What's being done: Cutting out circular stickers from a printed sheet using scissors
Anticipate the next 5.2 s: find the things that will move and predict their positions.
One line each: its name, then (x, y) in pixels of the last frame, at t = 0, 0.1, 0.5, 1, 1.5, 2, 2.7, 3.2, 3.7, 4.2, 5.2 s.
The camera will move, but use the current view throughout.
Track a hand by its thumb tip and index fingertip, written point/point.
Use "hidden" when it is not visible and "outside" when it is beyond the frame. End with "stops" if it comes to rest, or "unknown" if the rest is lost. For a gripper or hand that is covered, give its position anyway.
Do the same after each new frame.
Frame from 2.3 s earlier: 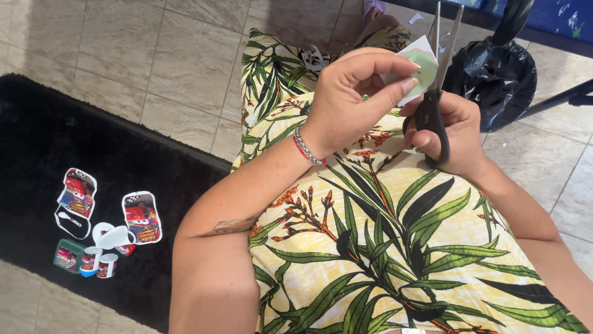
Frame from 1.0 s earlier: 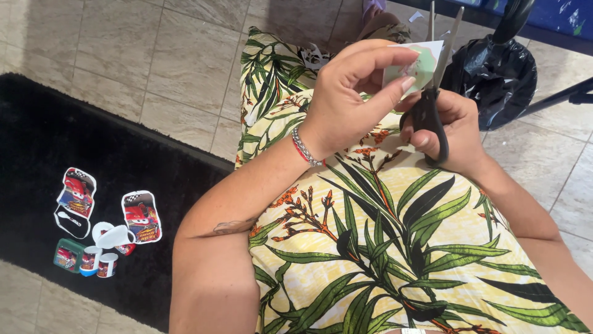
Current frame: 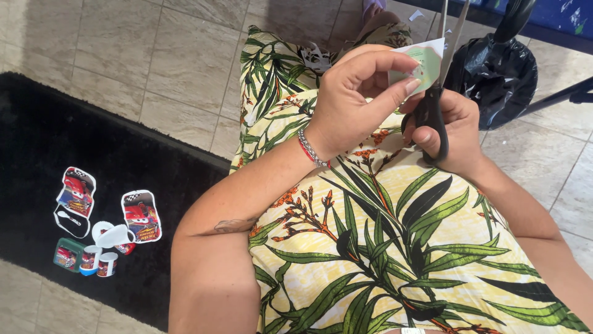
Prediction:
left hand: (412, 82)/(413, 67) (412, 82)/(414, 67) (412, 83)/(416, 68) (404, 76)/(405, 59) (400, 70)/(401, 54) (404, 79)/(411, 64) (407, 82)/(414, 68) (411, 80)/(412, 56) (410, 83)/(415, 67) (406, 77)/(410, 61) (400, 71)/(405, 55)

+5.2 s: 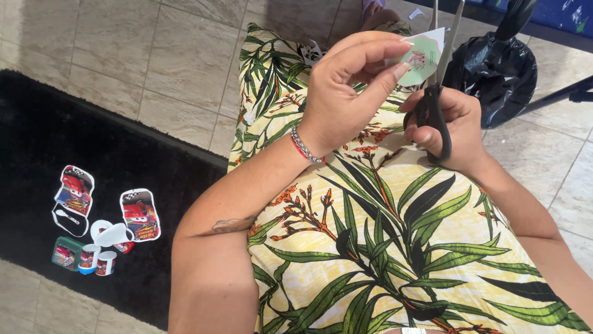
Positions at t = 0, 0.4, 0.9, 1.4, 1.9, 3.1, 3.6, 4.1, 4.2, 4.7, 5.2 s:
round green sticker on white paper: (417, 58) (418, 64) (422, 65) (424, 66) (419, 62) (419, 62) (422, 67) (423, 67) (424, 66) (417, 70) (413, 69)
left hand: (401, 67)/(406, 51) (406, 73)/(410, 56) (409, 76)/(413, 61) (410, 79)/(410, 69) (401, 71)/(406, 55) (406, 75)/(411, 54) (409, 80)/(414, 62) (410, 80)/(413, 65) (410, 79)/(414, 65) (417, 84)/(417, 66) (412, 81)/(414, 64)

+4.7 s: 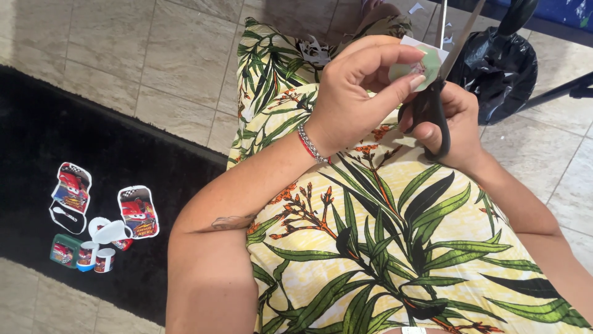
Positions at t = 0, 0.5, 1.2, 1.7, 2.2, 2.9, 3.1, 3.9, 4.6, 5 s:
left hand: (418, 78)/(418, 59) (412, 74)/(415, 57) (404, 67)/(405, 46) (407, 72)/(414, 53) (411, 73)/(415, 55) (416, 77)/(420, 56) (414, 78)/(419, 58) (405, 68)/(408, 50) (405, 70)/(413, 52) (410, 74)/(416, 57)

